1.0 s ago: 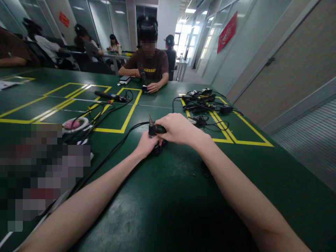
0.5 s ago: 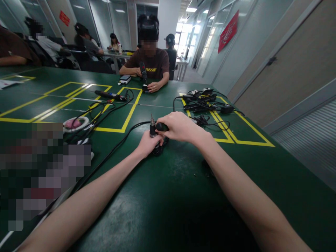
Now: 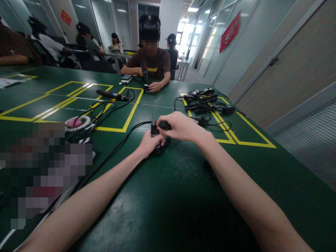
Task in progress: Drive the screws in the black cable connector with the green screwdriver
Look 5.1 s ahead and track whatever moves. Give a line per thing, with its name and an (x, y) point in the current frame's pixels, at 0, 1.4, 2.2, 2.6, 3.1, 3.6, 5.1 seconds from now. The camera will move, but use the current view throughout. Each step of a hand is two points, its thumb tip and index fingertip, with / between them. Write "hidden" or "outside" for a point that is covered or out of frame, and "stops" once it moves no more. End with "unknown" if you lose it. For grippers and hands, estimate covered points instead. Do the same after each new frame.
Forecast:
green-handled screwdriver: (164, 126) (239, 100) (220, 98) (219, 99) (212, 108) (214, 111) (212, 101)
black cable connector: (157, 140) (164, 144) (164, 152) (164, 153) (161, 155) (160, 156) (165, 154)
left hand: (165, 137)/(161, 144) (173, 150)/(165, 155) (172, 146)/(170, 155) (173, 148)/(172, 156) (169, 149)/(169, 158) (169, 149)/(168, 157) (173, 149)/(171, 156)
right hand: (160, 130)/(158, 129) (294, 39)/(279, 68) (236, 61)/(230, 81) (231, 66)/(229, 80) (218, 77)/(222, 93) (216, 92)/(225, 92) (197, 103)/(206, 105)

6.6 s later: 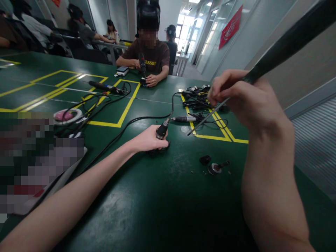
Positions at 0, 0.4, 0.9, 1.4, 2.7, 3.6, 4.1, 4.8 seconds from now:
green-handled screwdriver: (247, 80) (164, 122) (164, 118) (163, 112) (184, 91) (218, 73) (235, 66) (269, 58)
black cable connector: (161, 136) (158, 142) (159, 141) (159, 141) (165, 136) stops
left hand: (166, 146)/(162, 141) (170, 141)/(164, 139) (168, 141)/(162, 139) (168, 140)/(162, 141) (177, 139)/(169, 140) (171, 144)/(170, 132) (137, 131)/(137, 132) (163, 177)/(166, 176)
right hand: (213, 94)/(217, 97) (166, 128)/(165, 131) (165, 124)/(166, 125) (161, 121)/(168, 122) (168, 100)/(178, 107) (203, 70)/(194, 85) (220, 57)/(203, 81) (289, 20)/(230, 73)

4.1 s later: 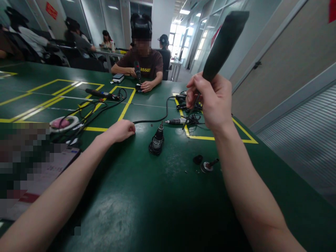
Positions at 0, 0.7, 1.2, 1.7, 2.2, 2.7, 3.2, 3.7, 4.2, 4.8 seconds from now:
green-handled screwdriver: (208, 76) (226, 72) (234, 70) (204, 78) (191, 83) (191, 83) (193, 89) (178, 104) (194, 88) (195, 89)
left hand: (133, 135)/(133, 136) (157, 177)/(160, 176) (152, 158)/(149, 153) (165, 141)/(163, 140) (162, 141)/(158, 141) (162, 142)/(156, 142) (162, 140)/(155, 141) (167, 141)/(159, 139) (165, 139)/(159, 139) (163, 137)/(159, 138)
right hand: (194, 70)/(186, 88) (229, 48)/(203, 82) (244, 48)/(208, 88) (183, 77)/(190, 87) (169, 85)/(177, 89) (168, 85)/(177, 93) (168, 101)/(180, 97) (160, 128)/(174, 117) (174, 95)/(183, 99) (171, 96)/(185, 101)

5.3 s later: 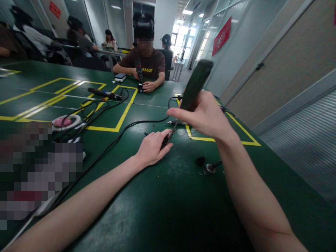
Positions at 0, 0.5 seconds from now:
green-handled screwdriver: (187, 102) (208, 93)
left hand: (169, 143)/(170, 133) (171, 143)/(164, 139)
right hand: (161, 116)/(179, 112) (183, 95)/(200, 105)

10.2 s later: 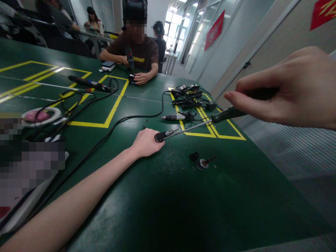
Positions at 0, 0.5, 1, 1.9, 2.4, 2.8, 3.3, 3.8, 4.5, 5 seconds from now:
green-handled screwdriver: (219, 118) (188, 83) (174, 76) (196, 78) (211, 99) (196, 77) (179, 70) (176, 67) (173, 75) (170, 76)
black cable connector: (160, 137) (156, 129) (154, 126) (155, 130) (158, 135) (157, 131) stops
left hand: (160, 142)/(157, 147) (166, 129)/(154, 137) (161, 130)/(155, 134) (156, 136)/(153, 137) (158, 139)/(155, 140) (164, 135)/(155, 137) stops
right hand: (225, 95)/(239, 113) outside/(199, 51) (156, 27)/(169, 43) (189, 34)/(207, 59) (216, 57)/(232, 71) (203, 54)/(219, 19) (170, 48)/outside (152, 60)/(174, 13) (159, 101)/(163, 94) (156, 100)/(163, 98)

